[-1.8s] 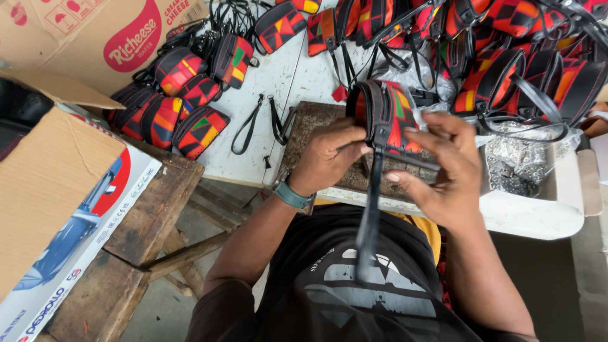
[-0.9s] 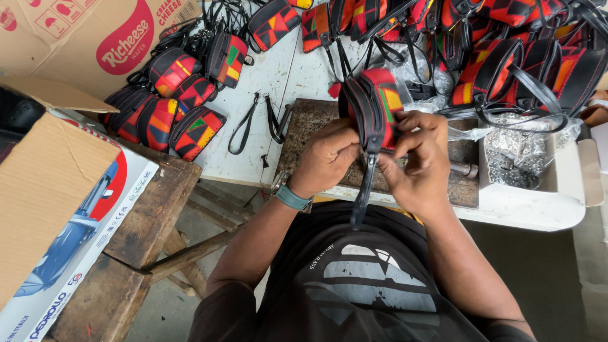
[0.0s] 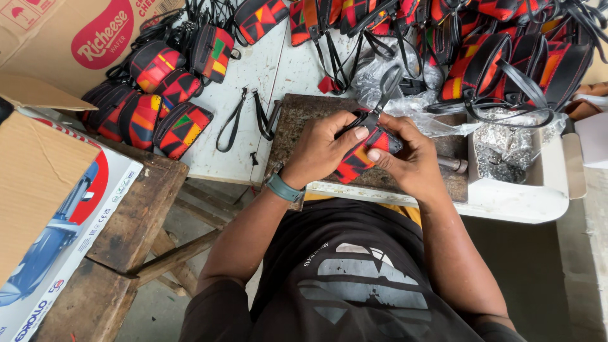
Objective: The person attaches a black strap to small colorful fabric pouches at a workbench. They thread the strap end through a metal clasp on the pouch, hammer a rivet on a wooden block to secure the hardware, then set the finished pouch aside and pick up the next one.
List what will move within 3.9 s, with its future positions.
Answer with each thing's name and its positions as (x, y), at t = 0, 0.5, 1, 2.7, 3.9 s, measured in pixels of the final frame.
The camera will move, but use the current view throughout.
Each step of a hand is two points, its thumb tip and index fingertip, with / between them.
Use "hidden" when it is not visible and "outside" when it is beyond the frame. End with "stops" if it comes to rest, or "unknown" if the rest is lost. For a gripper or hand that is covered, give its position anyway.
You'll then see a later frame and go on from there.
red patterned pouch with wrist strap: (363, 150) (358, 136) (351, 133) hidden hidden
black wrist strap with metal ring: (231, 123) (231, 123) (231, 123) (208, 74) (260, 141)
left hand: (365, 132)/(361, 131) (298, 140)/(292, 120) (343, 117)/(335, 86) (218, 68)/(213, 68) (274, 110)/(274, 106)
right hand: (368, 154)/(376, 120) (373, 152)/(392, 124) (384, 202)/(385, 146) unknown

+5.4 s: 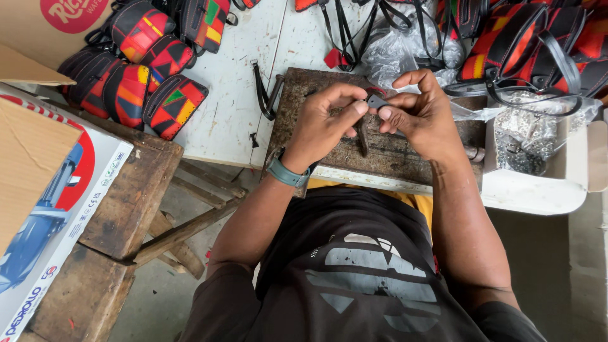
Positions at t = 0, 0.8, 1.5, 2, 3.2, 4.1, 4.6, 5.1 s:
black wrist strap with metal ring: (313, 166) (332, 164) (350, 162) (370, 143) (366, 171) (350, 173) (355, 185) (363, 191)
small black leather tab: (377, 102) (388, 98) (388, 107) (397, 118) (398, 134) (391, 154) (399, 137) (408, 143)
left hand: (363, 105)/(366, 98) (368, 103)/(369, 94) (377, 109)/(375, 100) (383, 123)/(390, 108) (382, 138)/(388, 126) (376, 165)/(386, 148) (383, 149)/(390, 128) (388, 153)/(389, 126)
right hand: (384, 109)/(398, 84) (408, 102)/(418, 89) (383, 119)/(391, 112) (400, 128)/(409, 123) (399, 140)/(410, 136) (395, 159)/(409, 158) (405, 147)/(415, 137) (415, 158)/(430, 145)

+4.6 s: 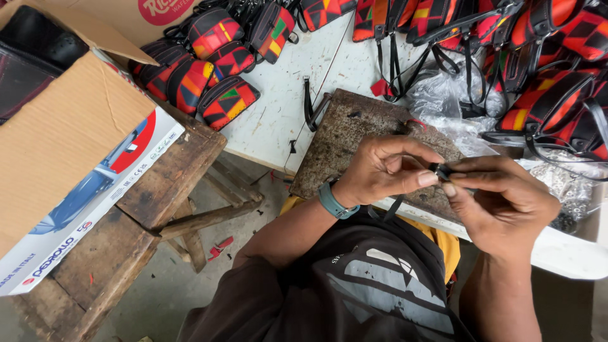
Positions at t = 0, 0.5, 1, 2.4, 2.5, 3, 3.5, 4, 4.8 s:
red pouch with green and yellow patches: hidden hidden hidden outside outside outside outside (316, 18) (434, 146)
black wrist strap with metal ring: (392, 207) (401, 215) (410, 210) (381, 127) (377, 124) (373, 104) (375, 113) (379, 141) (391, 152)
small black leather tab: (444, 172) (451, 178) (433, 180) hidden hidden hidden hidden hidden hidden
flat pouch with red triangle pattern: (326, 10) (326, 10) (326, 10) (326, 10) (326, 10) (326, 10) outside (279, 79) (279, 79)
left hand: (426, 180)/(436, 163) (430, 184)/(436, 161) (425, 190)/(434, 171) outside outside outside outside (296, 20)/(301, 8) (387, 147)/(387, 122)
right hand: (448, 182)/(459, 175) (456, 194)/(473, 185) (443, 199)/(454, 194) (412, 107)/(409, 92) (409, 104)/(406, 90) (404, 82)/(403, 71) (405, 92)/(404, 81) (410, 125)/(417, 110) (438, 176)/(476, 134)

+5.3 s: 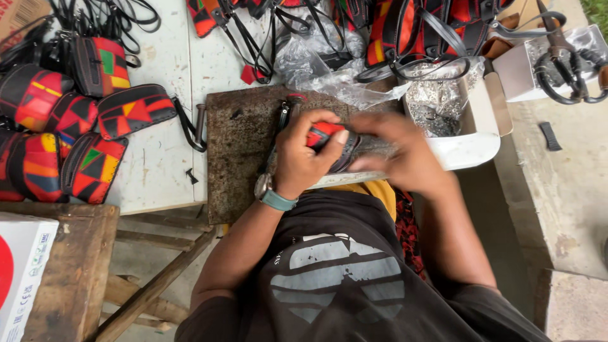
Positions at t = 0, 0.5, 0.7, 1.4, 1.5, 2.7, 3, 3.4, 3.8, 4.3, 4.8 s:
red pouch with green and yellow patches: (331, 144) (321, 139) (314, 137) (314, 135) (314, 134) (322, 120) (321, 115) (327, 122) (310, 127) stops
left hand: (344, 132)/(332, 111) (331, 130)/(315, 103) (322, 125)/(307, 101) (320, 122)/(308, 101) (321, 122)/(308, 102) (332, 103)/(314, 95) (334, 113)/(310, 89) (337, 125)/(318, 100) (316, 126)/(299, 100) (322, 125)/(306, 111) (320, 122)/(306, 102)
right hand: (367, 150)/(370, 121) (444, 83)/(450, 79) (441, 86)/(450, 82) (442, 85)/(452, 81) (447, 83)/(451, 80) (349, 117)/(367, 105) (344, 119)/(365, 93) (343, 130)/(359, 113) (437, 88)/(442, 85) (436, 84)/(444, 81) (451, 80)/(454, 78)

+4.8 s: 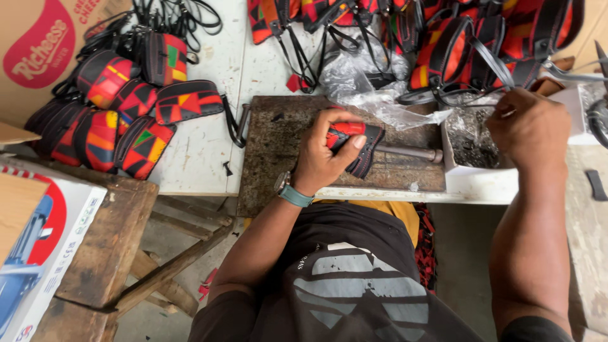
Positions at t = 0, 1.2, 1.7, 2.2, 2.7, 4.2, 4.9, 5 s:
red pouch with green and yellow patches: (354, 144) (343, 141) (344, 141) (354, 139) (342, 140) (312, 135) (309, 148) (308, 151)
large metal scissors: (602, 90) (602, 90) (602, 90) (602, 90) (602, 90) hidden (392, 150) (395, 148)
left hand: (362, 137)/(350, 117) (345, 133)/(329, 113) (350, 137)/(329, 114) (365, 143)/(343, 115) (350, 143)/(333, 115) (312, 132)/(302, 113) (301, 130)/(307, 110) (302, 134)/(312, 112)
right hand: (497, 115)/(501, 113) (361, 131)/(382, 125) (365, 139)/(383, 124) (373, 146)/(394, 136) (441, 141)/(441, 123) (511, 145)/(543, 118) (409, 160)/(402, 128) (411, 161)/(404, 127)

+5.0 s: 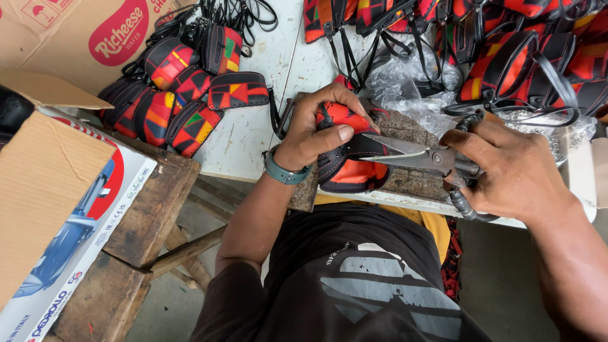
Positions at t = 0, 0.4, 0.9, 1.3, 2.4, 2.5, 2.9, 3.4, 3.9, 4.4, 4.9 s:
red pouch with green and yellow patches: (350, 149) (351, 155) (352, 159) (353, 160) (304, 116) (297, 119) (293, 131) (320, 138) (323, 138) (327, 133) (334, 165)
black wrist strap with metal ring: hidden hidden hidden hidden (341, 143) (341, 143) (336, 145) (380, 98) (398, 148) (365, 190) (406, 191)
small black leather tab: hidden hidden hidden hidden hidden hidden hidden (398, 88) (395, 92) (343, 150) (355, 156)
left hand: (347, 132)/(359, 112) (353, 131)/(365, 114) (356, 131)/(371, 121) (356, 130)/(373, 122) (295, 103)/(288, 94) (288, 106)/(282, 99) (291, 120)/(281, 111) (321, 130)/(311, 121) (324, 129)/(316, 119) (330, 128)/(318, 117) (351, 131)/(361, 127)
right hand: (452, 173)/(450, 138) (449, 172)/(449, 149) (445, 178)/(439, 146) (445, 174)/(444, 150) (552, 127)/(564, 121) (509, 126)/(518, 120) (348, 111)/(365, 101) (403, 87)/(405, 74) (395, 96)/(402, 82) (347, 150)/(346, 144) (362, 160)/(358, 153)

